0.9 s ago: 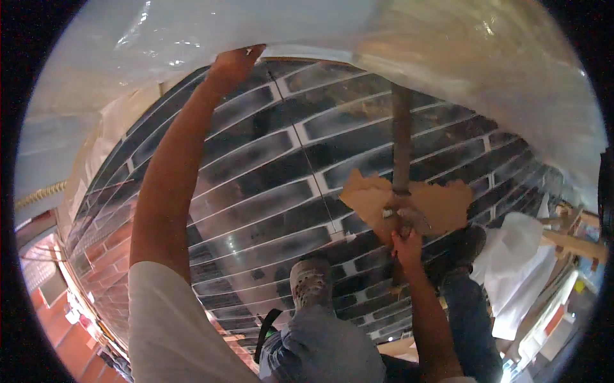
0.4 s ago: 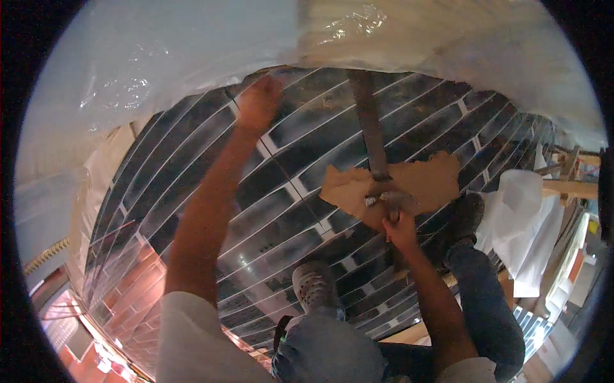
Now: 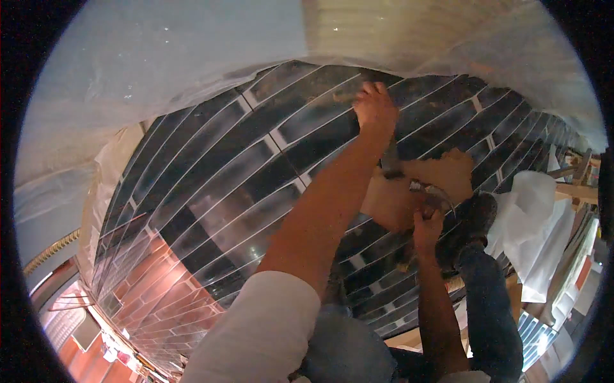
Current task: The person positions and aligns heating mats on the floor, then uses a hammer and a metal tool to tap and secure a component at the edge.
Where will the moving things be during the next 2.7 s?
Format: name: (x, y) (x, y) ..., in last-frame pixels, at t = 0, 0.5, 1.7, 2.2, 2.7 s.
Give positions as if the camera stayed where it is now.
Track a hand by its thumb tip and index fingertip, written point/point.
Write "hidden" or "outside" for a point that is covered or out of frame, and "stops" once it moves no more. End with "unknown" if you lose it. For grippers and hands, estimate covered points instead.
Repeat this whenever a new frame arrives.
claw hammer with wooden handle: (424, 220) (385, 209) (346, 201) (358, 177) (346, 164)
flat metal pull bar: (382, 124) (346, 124) (305, 124) (298, 125) (293, 125)
torn brown cardboard piece: (417, 190) (381, 178) (293, 166) stops
left hand: (389, 104)/(374, 89) (359, 100)/(335, 71) (315, 108)/(295, 78) (308, 80)/(292, 70) (304, 82)/(285, 91)
right hand: (416, 213)/(422, 215) (377, 205)/(384, 202) (331, 196)/(330, 180) (335, 168)/(343, 160) (324, 152)/(326, 137)

